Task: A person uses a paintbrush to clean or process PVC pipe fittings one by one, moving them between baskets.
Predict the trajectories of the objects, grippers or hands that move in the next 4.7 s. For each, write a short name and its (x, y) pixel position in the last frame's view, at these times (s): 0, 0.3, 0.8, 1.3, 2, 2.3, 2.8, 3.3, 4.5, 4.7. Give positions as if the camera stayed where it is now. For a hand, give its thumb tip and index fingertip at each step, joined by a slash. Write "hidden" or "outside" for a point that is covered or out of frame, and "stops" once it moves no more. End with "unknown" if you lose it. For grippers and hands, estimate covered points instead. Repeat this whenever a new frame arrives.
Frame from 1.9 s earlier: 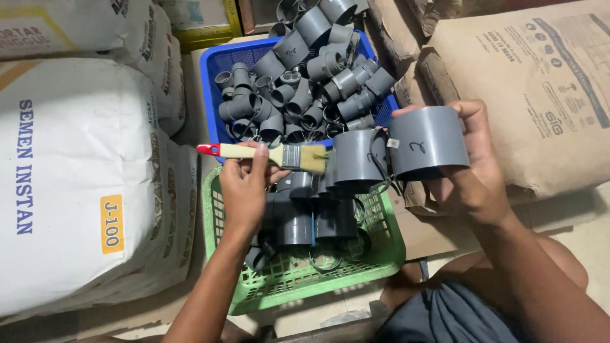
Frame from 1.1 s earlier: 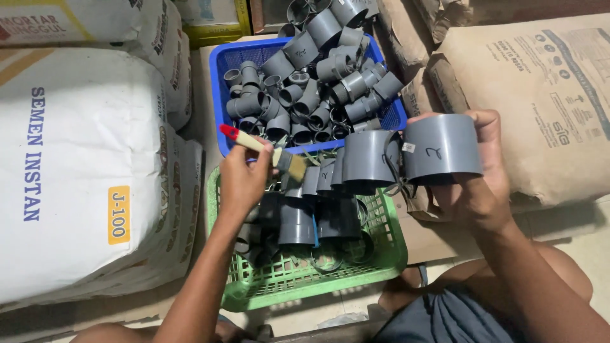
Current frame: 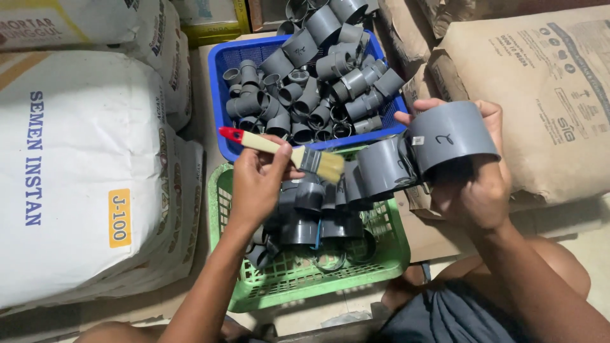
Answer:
paintbrush with red-tipped cream handle: (284, 152) (299, 175) (258, 170) (284, 173) (284, 175) (283, 160) (265, 162) (273, 173) (280, 178) (288, 166)
tied bunch of gray PVC couplings: (391, 167) (386, 170) (379, 168) (371, 169) (364, 174) (360, 176) (363, 174) (364, 173) (354, 179) (356, 178)
left hand: (288, 148)/(289, 147) (305, 177)/(303, 176) (260, 175)/(255, 174) (285, 171)/(284, 168) (287, 175)/(286, 172) (290, 158)/(289, 157) (265, 155)/(267, 158) (276, 169)/(275, 172) (287, 173)/(283, 178) (289, 157)/(300, 168)
right hand: (460, 138)/(461, 121) (450, 142)/(452, 116) (439, 144)/(446, 117) (416, 148)/(420, 121) (411, 158)/(414, 131) (405, 160)/(407, 130) (411, 162)/(409, 126) (410, 163)/(412, 127) (408, 175)/(397, 140) (407, 173)/(394, 139)

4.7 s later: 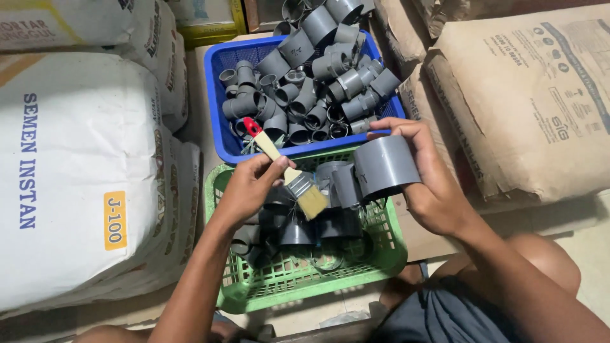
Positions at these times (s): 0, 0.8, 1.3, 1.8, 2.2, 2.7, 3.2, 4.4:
paintbrush with red-tipped cream handle: (284, 167) (369, 190) (371, 185) (364, 192) (377, 194) (529, 144) (391, 161) (349, 181)
tied bunch of gray PVC couplings: (351, 179) (338, 177) (335, 175) (337, 175) (340, 174) (357, 120) (309, 186) (299, 198)
left hand: (285, 159)/(296, 169) (364, 203)/(363, 195) (361, 199)/(353, 192) (341, 177)/(337, 133) (340, 170)/(359, 138) (312, 102)/(332, 97) (265, 179)/(263, 164) (253, 187)/(268, 171)
right hand: (401, 174)/(388, 140) (377, 201)/(372, 149) (364, 181)/(370, 130) (366, 183)/(350, 147) (379, 188)/(356, 169) (563, 113)/(516, 115) (408, 156)/(392, 154) (362, 158)/(350, 168)

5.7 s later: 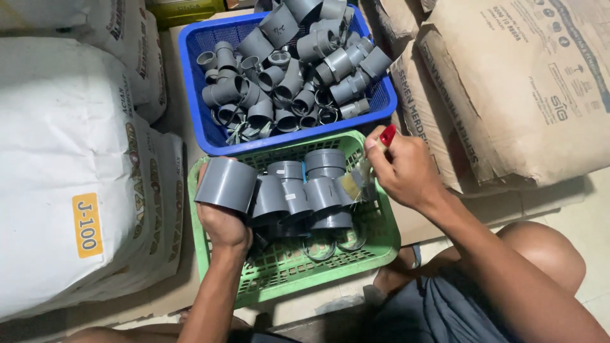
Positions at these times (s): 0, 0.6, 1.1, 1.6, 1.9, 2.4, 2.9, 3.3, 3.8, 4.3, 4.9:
paintbrush with red-tipped cream handle: (368, 164) (346, 166) (348, 168) (382, 154) (343, 176) (366, 156) (333, 180) (382, 135) (329, 168) (326, 177) (312, 179)
tied bunch of gray PVC couplings: (274, 192) (281, 190) (281, 191) (279, 194) (275, 196) (269, 193) (271, 196) (267, 194) (262, 195) stops
left hand: (208, 181)/(239, 165) (223, 180)/(247, 162) (229, 185)/(251, 164) (215, 184)/(239, 163) (221, 182)/(249, 168) (206, 180)/(234, 173) (221, 184)/(247, 170) (206, 185)/(232, 168) stops
right hand: (365, 143)/(362, 153) (356, 152)/(346, 159) (374, 141)/(352, 151) (378, 130)/(382, 142) (348, 168)/(343, 176) (373, 130)/(368, 137) (343, 159)/(328, 169) (374, 112)/(381, 122) (331, 153)/(327, 157) (331, 161)/(318, 174) (320, 173)/(308, 182)

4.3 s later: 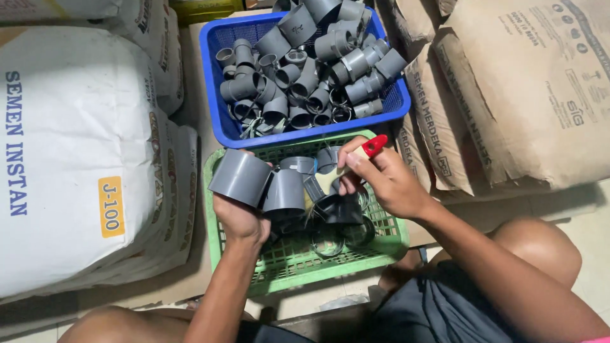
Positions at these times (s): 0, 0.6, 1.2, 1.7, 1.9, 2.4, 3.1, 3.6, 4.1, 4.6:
paintbrush with red-tipped cream handle: (343, 171) (330, 173) (361, 139) (363, 154) (355, 160) (348, 156) (306, 148) (209, 139) (178, 126) (254, 155)
tied bunch of gray PVC couplings: (278, 189) (278, 187) (285, 175) (280, 172) (284, 171) (326, 197) (325, 187) (290, 167) (318, 145) (339, 167)
left hand: (230, 176)/(255, 159) (227, 175)/(253, 158) (230, 167)/(255, 150) (214, 169)/(233, 139) (218, 162)/(240, 136) (316, 198)/(344, 176) (308, 200)/(323, 149) (220, 159)/(226, 124) (156, 137)/(134, 122) (281, 159)/(276, 149)
right hand: (350, 156)/(336, 168) (338, 167)/(326, 175) (406, 120)/(382, 125) (366, 145)/(361, 141) (363, 153)/(357, 161) (352, 164)/(338, 150) (330, 227)/(330, 169) (310, 199)/(316, 139) (371, 161)/(379, 108) (381, 191)/(382, 141)

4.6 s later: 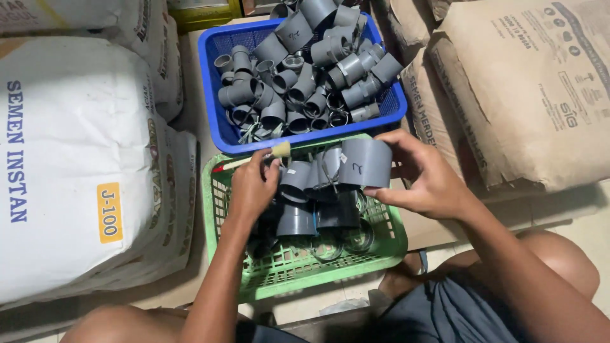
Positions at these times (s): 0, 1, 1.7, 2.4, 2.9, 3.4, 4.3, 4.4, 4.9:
paintbrush with red-tipped cream handle: (252, 159) hidden (251, 183) (218, 151) (267, 173) (270, 162) (232, 164) (238, 160) (229, 169)
tied bunch of gray PVC couplings: (334, 170) (328, 181) (387, 209) (327, 177) (346, 159) (343, 173) (331, 163) stops
left hand: (278, 163)/(273, 153) (240, 169)/(236, 173) (229, 192)/(230, 195) (184, 129)/(176, 122) (232, 166)/(249, 162) (269, 158)/(275, 154) (234, 162)/(236, 162) (235, 156)/(241, 154) (231, 165)/(235, 162)
right hand: (375, 193)/(375, 144) (390, 206)/(380, 170) (473, 220)/(449, 169) (380, 194)/(380, 135) (385, 168)/(381, 122) (389, 188)/(371, 149) (391, 179)/(384, 137) (385, 183)/(372, 142) (385, 182)/(371, 142)

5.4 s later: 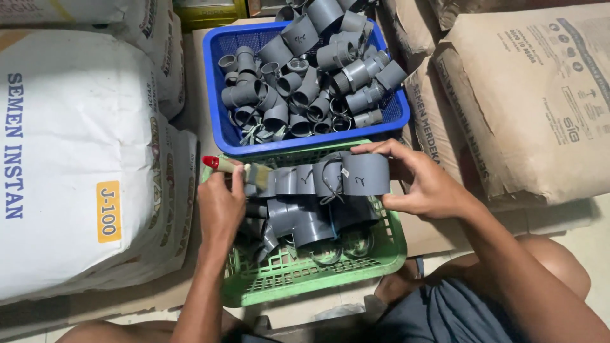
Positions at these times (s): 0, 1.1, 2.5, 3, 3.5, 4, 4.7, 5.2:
paintbrush with red-tipped cream handle: (236, 170) (259, 174) (259, 170) (266, 171) (268, 164) (254, 163) (272, 119) (273, 159)
tied bunch of gray PVC couplings: (327, 178) (332, 184) (330, 186) (333, 184) (346, 176) (339, 177) (329, 184) (344, 177)
left hand: (246, 169)/(242, 173) (265, 173)/(265, 169) (261, 168)/(260, 168) (268, 169)/(269, 166) (270, 161)/(277, 157) (258, 162)/(257, 160) (275, 111)/(288, 113) (265, 151)/(278, 152)
right hand: (385, 197)/(371, 161) (383, 204)/(367, 171) (382, 210)/(363, 177) (386, 208)/(367, 175) (388, 200)/(373, 163) (387, 201)/(381, 164) (365, 209)/(361, 168) (377, 199)/(378, 157)

